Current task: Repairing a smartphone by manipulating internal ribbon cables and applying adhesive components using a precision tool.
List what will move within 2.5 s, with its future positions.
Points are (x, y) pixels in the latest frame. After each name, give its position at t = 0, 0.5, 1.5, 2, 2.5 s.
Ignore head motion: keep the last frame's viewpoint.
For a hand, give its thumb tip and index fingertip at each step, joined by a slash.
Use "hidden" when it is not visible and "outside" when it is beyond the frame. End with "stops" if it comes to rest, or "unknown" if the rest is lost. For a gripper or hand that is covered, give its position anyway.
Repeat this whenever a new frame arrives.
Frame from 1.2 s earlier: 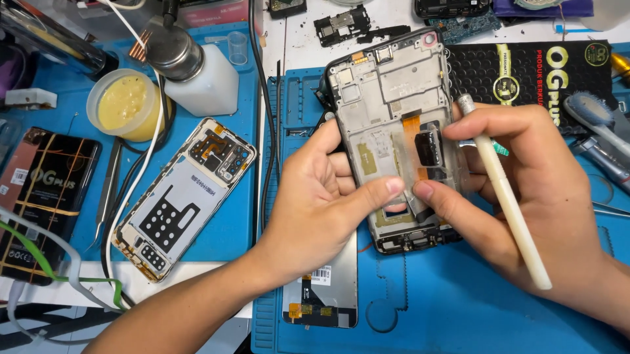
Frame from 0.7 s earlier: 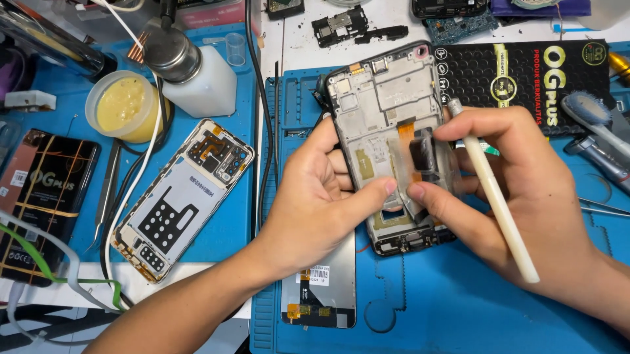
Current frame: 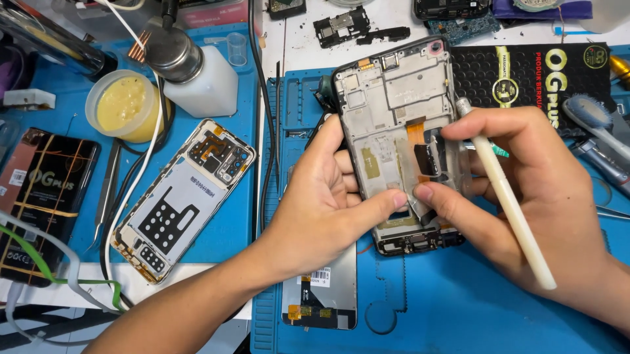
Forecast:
silver smartphone frame with orange ribbon cable: (400, 146) (399, 148) (393, 144) (391, 145) (380, 153)
cream-handled precision tool: (506, 194) (505, 191) (492, 183) (483, 185) (476, 181)
left hand: (406, 199)/(388, 121) (392, 192)/(394, 126) (393, 191)/(386, 125) (391, 172)/(386, 121) (394, 181)/(388, 125)
right hand: (428, 193)/(455, 134) (427, 194)/(450, 136) (417, 185)/(443, 130) (414, 187)/(440, 133) (411, 189)/(423, 125)

